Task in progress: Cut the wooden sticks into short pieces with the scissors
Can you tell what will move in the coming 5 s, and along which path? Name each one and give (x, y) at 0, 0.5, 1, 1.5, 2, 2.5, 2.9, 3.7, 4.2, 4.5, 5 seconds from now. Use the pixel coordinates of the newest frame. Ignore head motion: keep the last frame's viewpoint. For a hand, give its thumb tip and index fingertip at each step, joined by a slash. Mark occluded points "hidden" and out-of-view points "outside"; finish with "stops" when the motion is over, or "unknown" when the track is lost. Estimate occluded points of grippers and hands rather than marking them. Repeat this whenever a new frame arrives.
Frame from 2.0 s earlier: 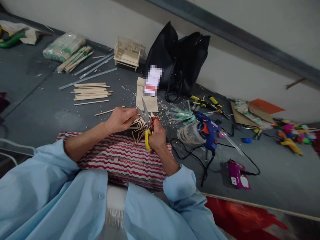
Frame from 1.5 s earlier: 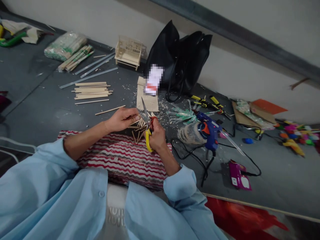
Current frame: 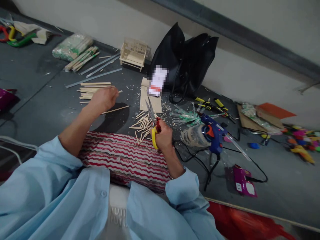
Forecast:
pair of wooden sticks: (114, 109) (122, 102) (114, 93) (115, 90) (116, 88) (118, 87) (118, 86) (117, 87) (117, 88) (122, 88) (134, 103)
left hand: (117, 96)/(115, 99) (124, 102)/(121, 103) (117, 88)/(116, 83) (118, 82)/(119, 86) (120, 84)/(121, 88) (121, 86)/(123, 89) (120, 85)/(122, 89) (120, 86)/(121, 90) (119, 87)/(122, 90) (125, 90)/(126, 94) (137, 106)/(138, 107)

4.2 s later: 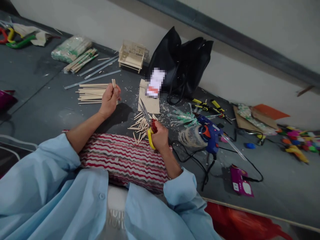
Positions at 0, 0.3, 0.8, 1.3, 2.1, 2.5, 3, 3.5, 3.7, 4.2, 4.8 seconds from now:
red and yellow scissors: (150, 123) (151, 123) (152, 122) (152, 122) (152, 123) (156, 120) (156, 121) (158, 120) (157, 121) (155, 123) (153, 126)
bundle of long wooden sticks: (92, 93) (92, 93) (92, 93) (92, 93) (92, 93) (92, 93) (95, 93) (96, 98) (98, 103) (93, 95) (100, 94)
pair of wooden sticks: (114, 89) (120, 89) (131, 104) (134, 109) (135, 111) (122, 92) hidden hidden hidden hidden hidden
left hand: (117, 88)/(120, 91) (123, 91)/(124, 95) (135, 107)/(136, 108) (134, 112)/(139, 112) (133, 113)/(139, 113) (119, 96)/(122, 96) (106, 87)/(103, 85) (108, 108)/(102, 92) (106, 111)/(106, 99) (103, 98)/(102, 97) (107, 73)/(101, 74)
right hand: (149, 131)/(149, 128) (149, 129)/(149, 127) (147, 128)/(149, 123) (147, 127)/(149, 124) (149, 130)/(150, 127) (156, 126)/(155, 126) (154, 124)/(154, 126) (155, 124)/(156, 127) (155, 125)/(156, 127) (154, 127)/(154, 129) (156, 131)/(152, 129)

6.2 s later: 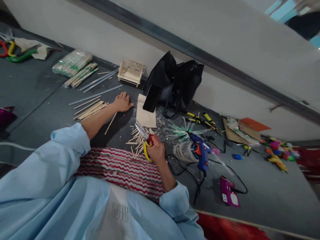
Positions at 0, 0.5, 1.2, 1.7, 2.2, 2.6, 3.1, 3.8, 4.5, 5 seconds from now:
red and yellow scissors: (147, 139) (149, 138) (158, 134) (162, 143) (160, 145) (160, 147) (163, 148) stops
bundle of long wooden sticks: (91, 110) (91, 110) (91, 110) (96, 110) (100, 113) (102, 113) (98, 96) (64, 85) (97, 98) (111, 105)
left hand: (132, 104)/(128, 99) (136, 106)/(136, 103) (124, 125)/(125, 120) (105, 108)/(93, 101) (107, 118)/(106, 107) (106, 114)/(106, 110) (108, 98)/(109, 96) (85, 83)/(83, 89) (111, 97)/(110, 100) (118, 108)/(117, 106)
right hand: (150, 144)/(147, 142) (150, 143)/(147, 139) (157, 138)/(157, 136) (159, 145)/(163, 145) (158, 149)/(163, 151) (160, 146)/(165, 143) (135, 130)/(137, 125) (118, 125)/(120, 127) (110, 118)/(113, 107) (101, 102)/(103, 106)

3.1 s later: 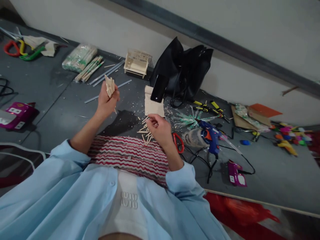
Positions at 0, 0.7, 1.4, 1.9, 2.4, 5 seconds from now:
bundle of long wooden sticks: (110, 89) (81, 79) (110, 91) (122, 98) (119, 100) (117, 96)
left hand: (119, 90)/(119, 89) (99, 76)/(96, 83) (122, 89)/(121, 93) (128, 100)/(126, 98) (121, 96)/(123, 100) (124, 94)/(121, 96)
right hand: (146, 120)/(147, 116) (128, 117)/(130, 119) (122, 110)/(124, 100) (112, 95)/(114, 99) (110, 96)/(112, 100) (104, 96)/(109, 101)

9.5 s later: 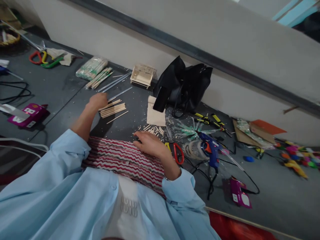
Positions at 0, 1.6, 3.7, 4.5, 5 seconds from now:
black smartphone: (162, 99) (162, 99) (162, 101) (147, 115) (148, 115)
left hand: (107, 102)/(105, 102) (159, 123)/(152, 130) (156, 97)/(158, 98) (140, 109)/(141, 111) (141, 110)/(142, 111)
right hand: (135, 142)/(134, 137) (127, 146)/(125, 146) (165, 105)/(164, 100) (151, 121)/(153, 114) (151, 126)/(155, 116)

